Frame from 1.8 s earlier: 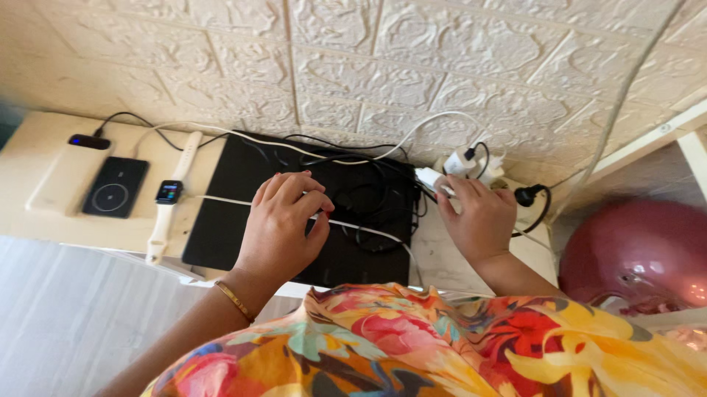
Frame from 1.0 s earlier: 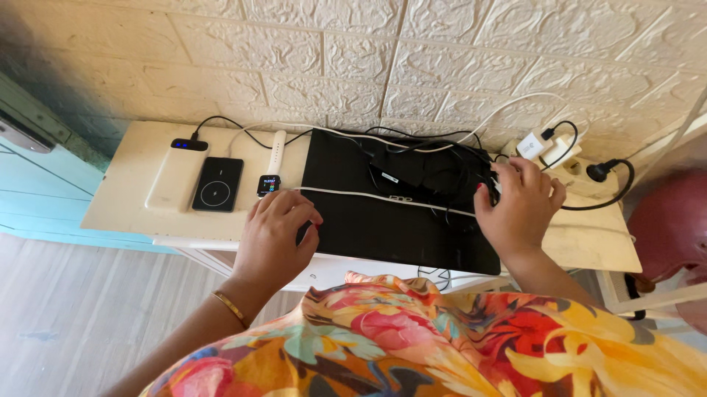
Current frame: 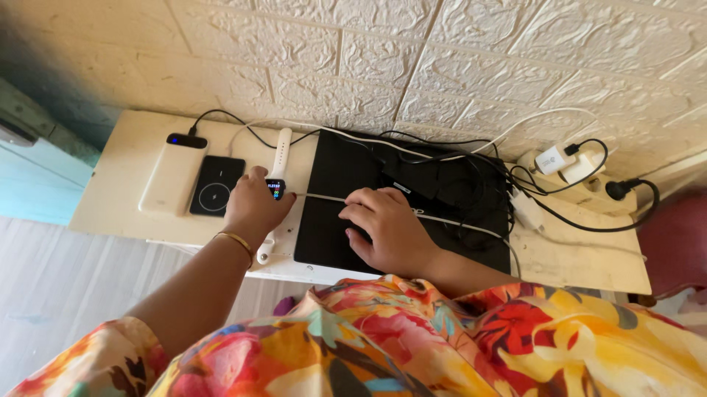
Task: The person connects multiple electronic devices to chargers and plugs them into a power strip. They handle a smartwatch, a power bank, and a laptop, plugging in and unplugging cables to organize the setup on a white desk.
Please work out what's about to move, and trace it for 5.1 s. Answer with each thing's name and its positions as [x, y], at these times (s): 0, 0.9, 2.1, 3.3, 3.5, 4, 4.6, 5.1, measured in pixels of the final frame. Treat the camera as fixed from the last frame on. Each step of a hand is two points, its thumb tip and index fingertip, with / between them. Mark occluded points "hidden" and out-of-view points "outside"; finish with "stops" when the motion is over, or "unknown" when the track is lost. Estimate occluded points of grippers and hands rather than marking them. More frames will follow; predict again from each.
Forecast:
smartwatch with white strap: [274, 190] [304, 177] [317, 198] [241, 186] stops
round white watch charging puck with cable: [315, 196] [330, 190] [385, 178] [305, 154] stops
large white charger adapter: [581, 167] [581, 167] [581, 167] [581, 167] [581, 167] [552, 132] [574, 127] hidden
white USB cable: [431, 158] [431, 158] [431, 158] [431, 158] [431, 158] [431, 158] [431, 158] [352, 133]
left hand: [292, 196]/[262, 174] [328, 189]/[308, 163] [310, 212]/[306, 174] [409, 189]/[431, 153] [431, 194]/[454, 160] [456, 185]/[474, 151] [452, 188]/[469, 155] [432, 125]/[433, 111]
right hand: [349, 234]/[344, 218] [344, 220]/[336, 195] [402, 194]/[402, 188] [567, 156]/[593, 148] [531, 150]/[558, 135] [501, 151]/[530, 136] [522, 141]/[548, 126] [480, 121]/[499, 114]

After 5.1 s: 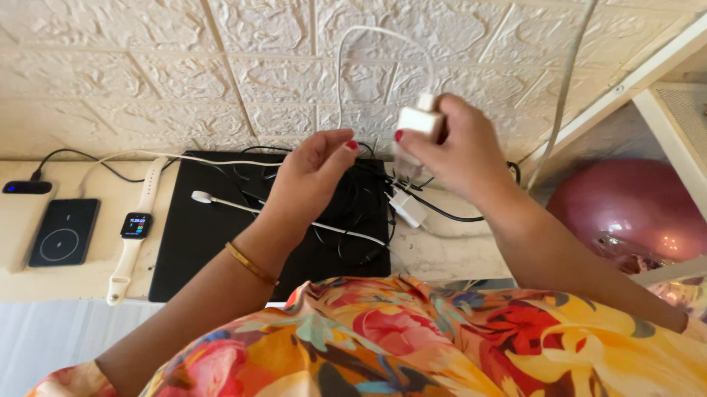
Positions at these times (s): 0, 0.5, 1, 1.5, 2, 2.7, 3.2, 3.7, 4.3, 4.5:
black wireless power bank: [64, 232] [64, 232] [64, 232] [102, 233] [94, 265] outside hidden outside hidden outside
large white charger adapter: [419, 125] [285, 203] [316, 178] [275, 178] [250, 217] stops
white USB cable: [271, 164] [357, 128] [395, 166] [386, 174] [402, 170] [387, 188] [384, 186] [393, 186] [399, 183] [400, 184]
left hand: [355, 146]/[357, 131] [261, 178]/[266, 176] [200, 214]/[192, 212] [198, 227]/[165, 203] [192, 227]/[156, 204] [240, 203]/[213, 142] [221, 176]/[190, 160] [241, 182]/[217, 171] [241, 187]/[211, 173] [250, 179]/[224, 172]
right hand: [402, 137]/[418, 128] [318, 180]/[308, 190] [350, 171]/[345, 177] [328, 200]/[334, 197] [293, 224]/[295, 219] [216, 178]/[222, 181] [236, 123]/[240, 136] [252, 112]/[256, 130] [259, 123]/[262, 147] [261, 115]/[259, 141]

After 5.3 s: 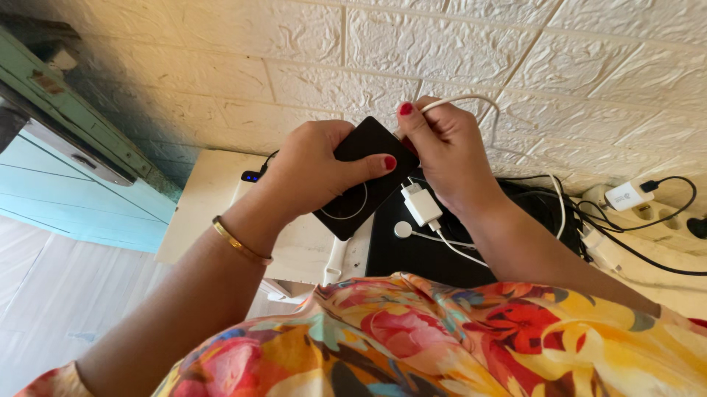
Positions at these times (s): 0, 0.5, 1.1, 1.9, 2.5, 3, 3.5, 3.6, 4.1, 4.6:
black wireless power bank: [363, 176] [331, 184] [348, 153] [327, 141] [301, 201] [282, 191] [313, 192] stops
white USB cable: [556, 185] [474, 266] [520, 177] [435, 188] [442, 233] [437, 227] [453, 210] [459, 194] [510, 224] [510, 224]
small white charger adapter: [626, 196] [626, 196] [626, 196] [626, 196] [626, 196] [626, 196] [626, 196] [626, 196] [626, 196] [684, 124]
left hand: [386, 169]/[359, 161] [359, 152]/[369, 168] [372, 186]/[357, 115] [361, 180]/[347, 120] [334, 208]/[290, 173] [302, 192]/[249, 162] [382, 168]/[368, 134] [415, 175]/[410, 139] [506, 192]/[520, 154] [564, 184]/[583, 134]
right hand: [401, 111]/[401, 139] [407, 127]/[418, 121] [370, 146]/[395, 153] [404, 105]/[427, 132] [447, 143]/[460, 131] [458, 154]/[472, 139] [498, 161]/[511, 153] [518, 171]/[533, 166] [654, 188]/[675, 170] [570, 152]/[587, 140]

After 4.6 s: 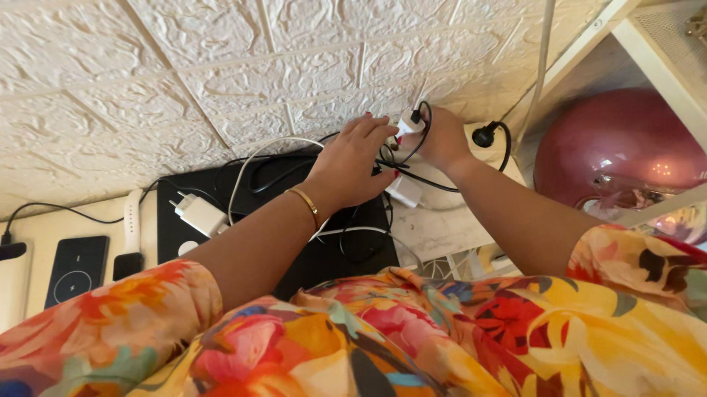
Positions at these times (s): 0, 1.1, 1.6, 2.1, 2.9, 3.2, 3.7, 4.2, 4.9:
white power bank with blue display: [11, 285] [11, 285] [11, 285] [89, 292] outside outside outside outside outside
small white charger adapter: [409, 125] [369, 116] [280, 197] [273, 214] stops
thin black USB cable: [66, 208] [66, 208] [66, 208] [66, 208] [22, 209] outside outside outside [34, 201]
left hand: [393, 175]/[394, 127] [343, 173]/[333, 139] [240, 219]/[229, 197] [135, 270]/[98, 252] [129, 255]/[65, 213] [97, 246]/[13, 196] [98, 250]/[35, 180] [133, 247]/[46, 184] [126, 242]/[50, 208]
right hand: [405, 138]/[414, 125] [363, 121]/[381, 99] [321, 179]/[300, 160] [242, 198]/[240, 177] [129, 204]/[135, 209] [55, 179]/[75, 191] [91, 168]/[102, 188] [105, 167]/[117, 190] [168, 164]/[176, 177]

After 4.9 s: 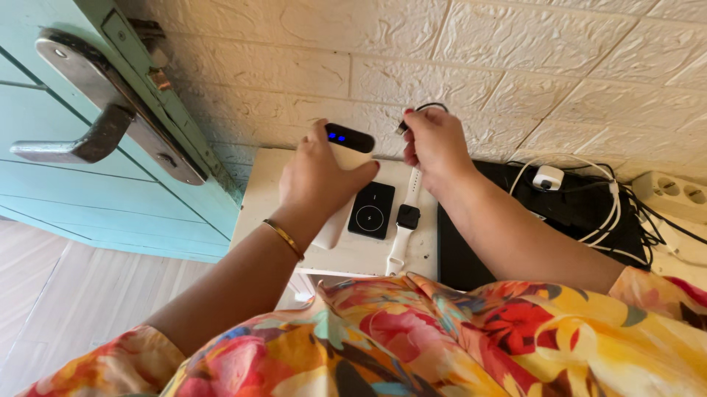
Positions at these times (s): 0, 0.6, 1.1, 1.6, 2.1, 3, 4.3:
white power bank with blue display: [340, 176] [318, 211] [325, 191] [227, 163] stops
thin black USB cable: [431, 105] [419, 168] [302, 145] stops
black laptop power cord with plug: [676, 226] [676, 226] [676, 226] [676, 226] [676, 226] outside outside
left hand: [374, 169]/[318, 124] [343, 201]/[301, 170] [338, 185]/[298, 142] [398, 155]/[388, 121] [554, 170]/[564, 144] [639, 178]/[643, 153] [636, 171]/[645, 158]
right hand: [409, 113]/[411, 127] [410, 174]/[416, 180] [430, 160]/[423, 167] [485, 147]/[476, 153] outside [682, 172]/[690, 150] [696, 169]/[704, 154]

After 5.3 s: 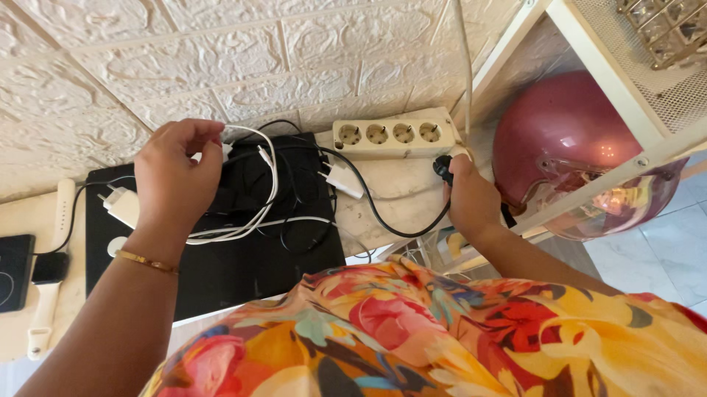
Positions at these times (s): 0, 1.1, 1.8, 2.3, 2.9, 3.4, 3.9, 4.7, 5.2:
black laptop power cord with plug: [444, 168] [389, 190] stops
black laptop: [215, 229] [215, 229] [215, 229] [215, 229] [215, 229] [171, 238] [165, 238] [145, 236] [140, 224]
left hand: [212, 141]/[218, 130] [150, 198]/[157, 186] [266, 189]/[259, 180] [263, 178]/[262, 174] [249, 154]/[253, 150] [241, 149]/[250, 129] [247, 159]/[256, 147] [229, 143]/[226, 117] [231, 147]/[234, 108]
right hand: [448, 184]/[457, 173] [329, 185]/[318, 159] [299, 173]/[292, 166] [284, 165]/[285, 169] [285, 164]/[284, 165] [278, 168]/[274, 150] [268, 172]/[260, 154] [266, 160]/[257, 147] [262, 147]/[265, 152]

